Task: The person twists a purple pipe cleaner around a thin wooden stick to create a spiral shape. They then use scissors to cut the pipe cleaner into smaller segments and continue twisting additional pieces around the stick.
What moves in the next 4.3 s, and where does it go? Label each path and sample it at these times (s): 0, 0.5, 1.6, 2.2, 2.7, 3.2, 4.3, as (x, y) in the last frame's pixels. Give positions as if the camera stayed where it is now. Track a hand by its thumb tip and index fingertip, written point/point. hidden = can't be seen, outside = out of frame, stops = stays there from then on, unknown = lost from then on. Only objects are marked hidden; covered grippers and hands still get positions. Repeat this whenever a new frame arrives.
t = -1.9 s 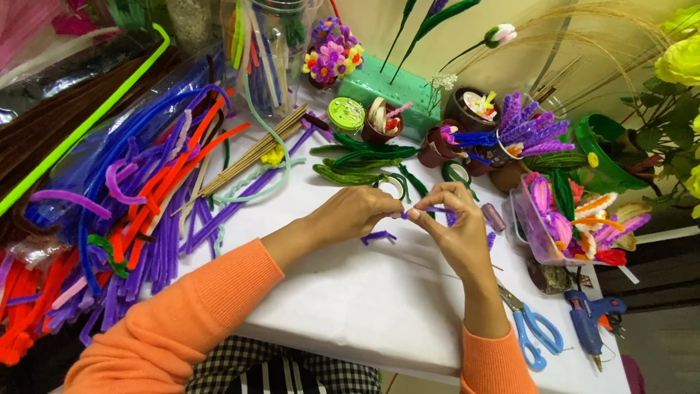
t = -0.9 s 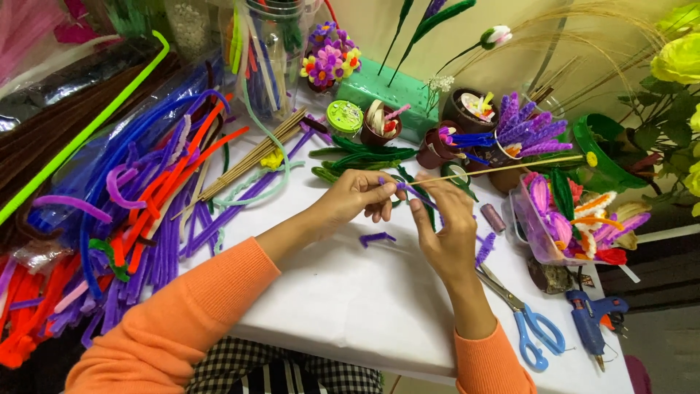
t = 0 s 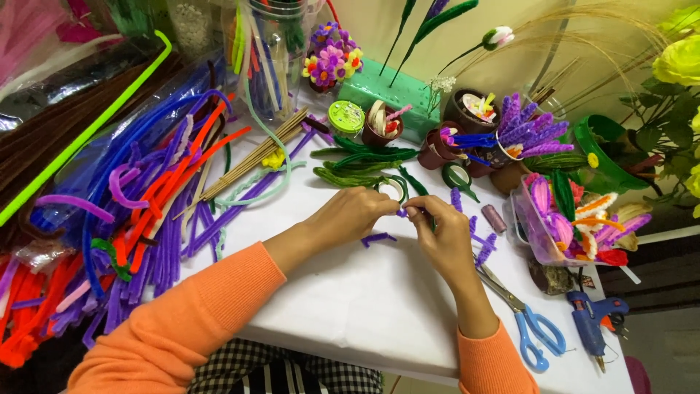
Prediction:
long purple pipe cleaner: (407, 213) (405, 210) (409, 207) (386, 149) (362, 116) (359, 112) (394, 155)
thin wooden stick: hidden hidden (478, 220) (416, 126) (389, 78) (404, 57) (452, 131)
dark green pipe cleaner leaf: (419, 187) (419, 187) (419, 187) (419, 187) (416, 197) (328, 175) (346, 176)
purple pipe cleaner spiral: (472, 225) (472, 225) (472, 225) (472, 225) (472, 225) (472, 225) (463, 209)
left hand: (385, 208)/(399, 213) (386, 207)/(401, 208) (399, 202)/(400, 213) (368, 148)/(377, 158) (337, 109)/(347, 123) (338, 109)/(349, 124) (376, 156)/(381, 167)
right hand: (407, 207)/(404, 210) (409, 205)/(411, 205) (407, 206)/(412, 204) (457, 187)/(464, 193) (425, 207)/(425, 199) (350, 196)/(353, 193) (447, 212)/(454, 205)

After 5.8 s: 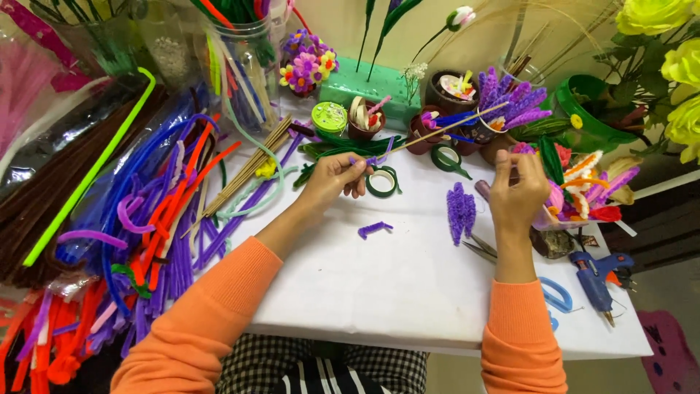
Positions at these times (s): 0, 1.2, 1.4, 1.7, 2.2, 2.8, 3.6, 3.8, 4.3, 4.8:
long purple pipe cleaner: (382, 156) (392, 197) (396, 202) (403, 199) (424, 135) (420, 137) (411, 194) (399, 198) (402, 214) (436, 153)
thin wooden stick: (437, 131) hidden hidden (426, 204) (473, 152) (479, 165) (470, 203) (466, 207) (472, 190) (479, 172)
left hand: (365, 161)/(372, 171) (373, 200)/(387, 193) (371, 201)/(390, 203) (377, 199)/(387, 200) (388, 187)/(393, 198) (392, 195)/(396, 205) (380, 196)/(383, 201) (374, 197)/(391, 198) (381, 207)/(395, 214) (393, 192)/(398, 198)
right hand: (502, 150)/(502, 165) (404, 193)/(401, 197) (402, 194)/(402, 199) (400, 192)/(403, 187) (399, 195)/(408, 165) (396, 203)/(401, 176) (404, 192)/(404, 196) (405, 194)/(404, 197) (404, 210)/(400, 213) (412, 190)/(420, 172)

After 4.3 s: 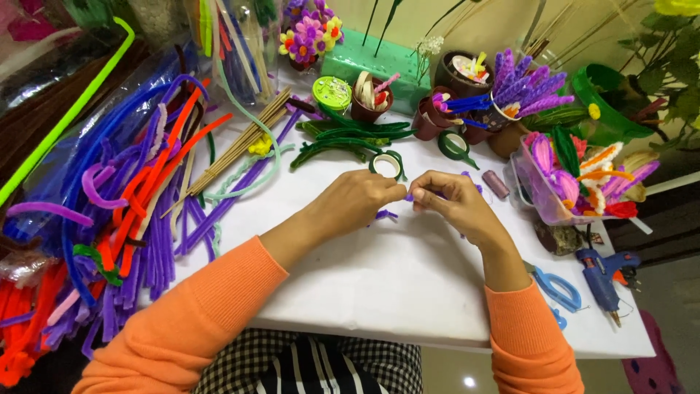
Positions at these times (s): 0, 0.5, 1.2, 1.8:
long purple pipe cleaner: (410, 197) (454, 129) (420, 147) (412, 177)
thin wooden stick: (492, 171) (502, 151) (483, 165) (497, 171)
left hand: (387, 189)/(402, 196) (403, 171)/(408, 178) (395, 175)/(396, 196) (404, 180)/(395, 199)
right hand: (413, 192)/(408, 195) (425, 169)/(434, 150) (421, 171)/(421, 166) (405, 184)/(405, 165)

